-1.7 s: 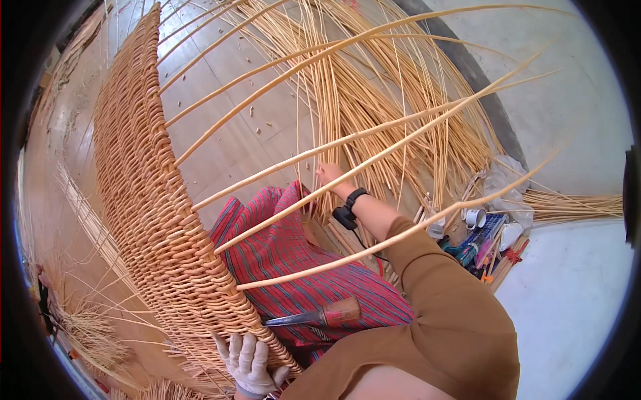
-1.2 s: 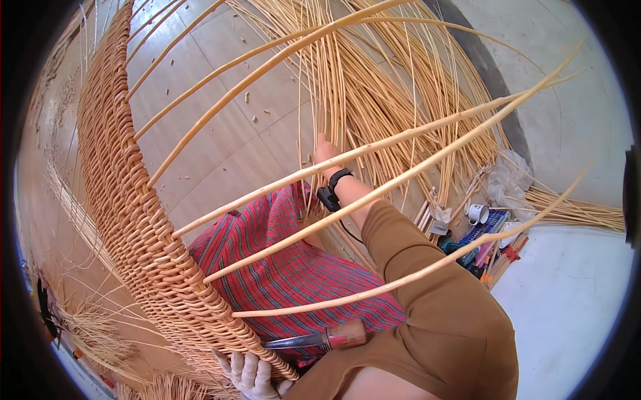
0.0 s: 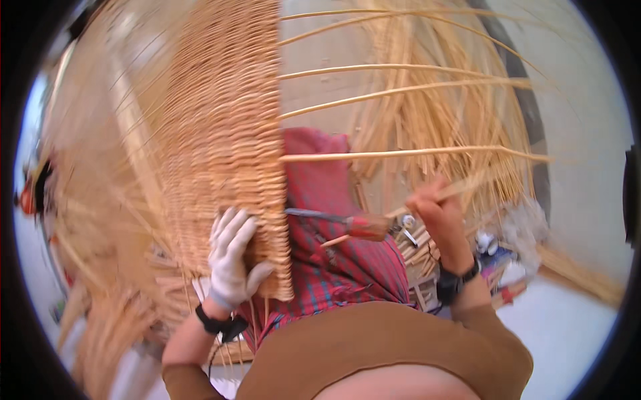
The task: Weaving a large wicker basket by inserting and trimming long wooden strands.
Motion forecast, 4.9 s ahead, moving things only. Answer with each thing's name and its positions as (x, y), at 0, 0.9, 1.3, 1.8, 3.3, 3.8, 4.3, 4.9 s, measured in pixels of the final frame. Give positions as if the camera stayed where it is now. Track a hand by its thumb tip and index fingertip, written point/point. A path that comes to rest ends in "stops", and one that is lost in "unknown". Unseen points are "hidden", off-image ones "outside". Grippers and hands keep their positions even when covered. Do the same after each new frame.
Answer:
woven wicker panel: (228, 130) (219, 160) (222, 158) (222, 153) (188, 194) (188, 165) (196, 164) (239, 103)
wooden-handled metal awl: (348, 222) (348, 222) (334, 222) (337, 203) (349, 195) stops
long willow strand: (441, 196) (431, 191) (439, 252) (435, 188) (43, 206) hidden hidden hidden
left hand: (275, 265)/(251, 221) (274, 255)/(238, 199) (289, 261)/(264, 203) (293, 272)/(262, 207) (309, 242)/(285, 186) (311, 226)/(289, 171) (299, 237)/(277, 187) (272, 236)/(256, 194)
right hand: (414, 202)/(418, 194) (408, 193)/(420, 185) (341, 211)/(319, 205) (335, 230)/(306, 196) (41, 208)/(50, 206) (170, 307)/(152, 295) (382, 275)/(370, 269) (365, 189)/(367, 186)

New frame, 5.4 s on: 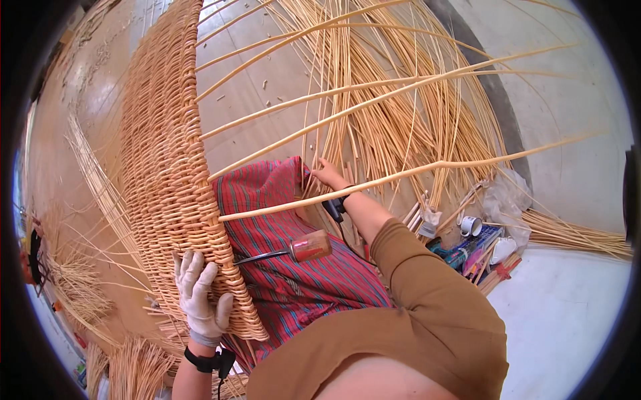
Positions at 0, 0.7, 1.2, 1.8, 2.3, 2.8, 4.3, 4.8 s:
woven wicker panel: (170, 175) (164, 171) (165, 175) (163, 218) (173, 219) (176, 218) (172, 218) (168, 234)
wooden-handled metal awl: (290, 251) (290, 251) (290, 251) (290, 251) (291, 247) (282, 247) (352, 269) (315, 296)
long willow strand: hidden (321, 136) (403, 193) (365, 240) (358, 215) (356, 225) (326, 246) (364, 216)
left hand: (229, 293)/(212, 264) (228, 298)/(212, 270) (225, 290)/(211, 263) (239, 286)/(213, 258) (258, 300)/(224, 258) (258, 299)/(222, 256) (253, 290)/(221, 250) (262, 311)/(209, 248)
right hand: (308, 171)/(317, 159) (310, 161)/(317, 151) (381, 214)/(382, 202) (335, 255)/(346, 249) (298, 240)/(291, 235) (282, 252)/(267, 246) (350, 243)/(318, 236) (332, 315)/(309, 291)

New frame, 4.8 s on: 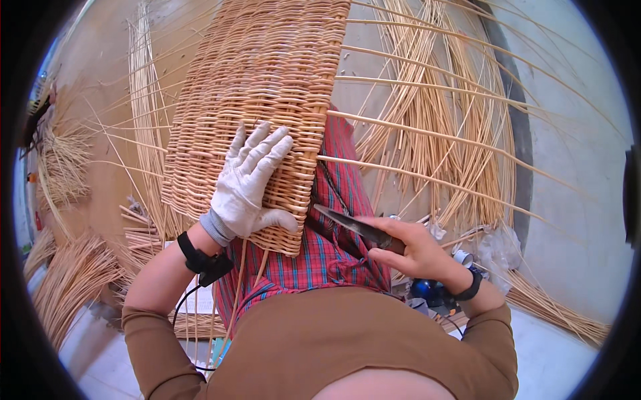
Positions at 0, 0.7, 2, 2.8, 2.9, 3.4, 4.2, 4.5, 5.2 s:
woven wicker panel: (255, 105) (252, 113) (258, 99) (261, 104) (263, 101) (266, 104) (264, 77) (253, 66) (243, 71)
wooden-handled metal awl: (365, 230) (359, 224) (355, 216) (357, 203) stops
long willow strand: hidden hidden hidden hidden hidden hidden hidden (390, 124) (462, 136)
left hand: (299, 229)/(291, 138) (299, 231)/(302, 151) (291, 251)/(298, 163) (290, 254)/(300, 188) (289, 253)/(297, 188) (283, 256)/(293, 195) (286, 255)/(295, 203) (290, 254)/(297, 200) (293, 245)/(297, 187)
right hand: (371, 255)/(360, 223) (375, 249)/(353, 224) (369, 241)/(328, 209) unknown

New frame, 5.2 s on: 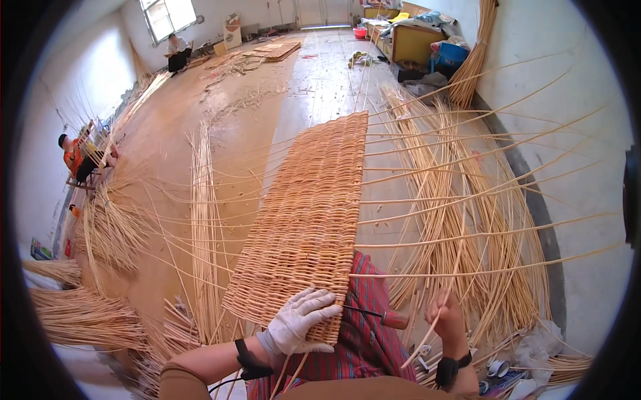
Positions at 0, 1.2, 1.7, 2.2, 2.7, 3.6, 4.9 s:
woven wicker panel: (306, 225) (311, 236) (309, 237) (308, 238) (304, 240) (309, 247) (309, 248)
wooden-handled metal awl: (382, 317) (382, 317) (382, 303) (390, 304) (401, 299) (382, 335) (357, 325)
long willow strand: (459, 255) (450, 292) (434, 285) (454, 292) (452, 293) (422, 290) (422, 290)
left hand: (334, 350)/(340, 308) (331, 348)/(331, 290) (336, 349)/(334, 293) (336, 347)/(333, 283) (337, 343)/(333, 289) (332, 350)/(337, 284) (333, 353)/(341, 293)
right hand: (443, 305)/(440, 302) (410, 307)/(419, 302) (384, 296)/(369, 300) (391, 316)/(392, 306) (404, 307)/(403, 294) (396, 353)/(380, 337) (375, 342)/(353, 330)

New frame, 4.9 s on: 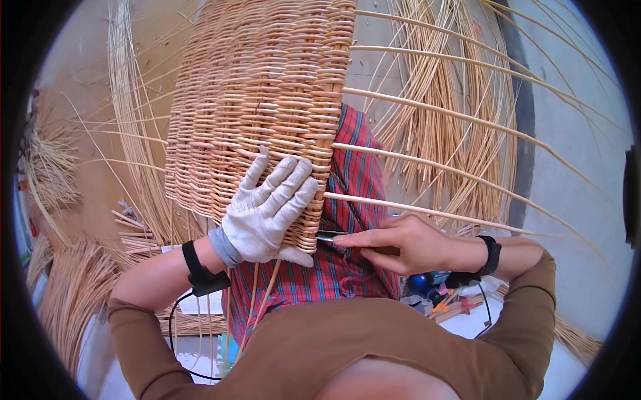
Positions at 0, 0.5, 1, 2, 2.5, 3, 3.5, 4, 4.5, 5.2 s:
woven wicker panel: (258, 105) (274, 89) (294, 54) (255, 55) (254, 42) (270, 44) (272, 47) (266, 59) (263, 74) (260, 72)
wooden-handled metal awl: (346, 241) (369, 245) (386, 249) stops
long willow strand: hidden hidden hidden (386, 107) (409, 113) (439, 123) (492, 175) (573, 277) hidden hidden
left hand: (310, 267)/(315, 181) (300, 263)/(309, 189) (302, 273)/(309, 207) (295, 275)/(291, 215) (320, 247)/(332, 192) (321, 241)/(334, 192) (317, 238)/(328, 190) (318, 241)/(327, 187) (321, 234)/(332, 186) (321, 236)/(333, 185)
right hand: (366, 256)/(338, 243) (375, 275)/(327, 238) (368, 177)/(367, 168) (367, 142)/(371, 136) (414, 133)/(414, 129) (430, 135)/(427, 133) (479, 185)/(471, 178) (528, 319)/(509, 331) (497, 380)/(483, 378) (480, 392)/(456, 393)

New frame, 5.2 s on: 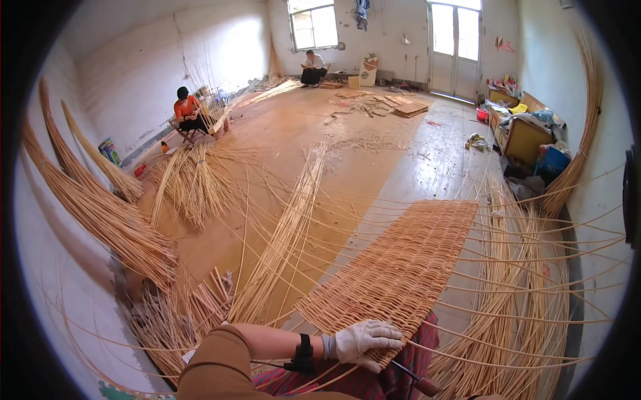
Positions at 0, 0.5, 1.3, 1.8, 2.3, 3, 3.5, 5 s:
woven wicker panel: (401, 275) (400, 274) (401, 273) (400, 274) (401, 273) (399, 272) (397, 271) (396, 290)
long willow strand: hidden hidden hidden (514, 353) (556, 216) (531, 350) (504, 359) outside

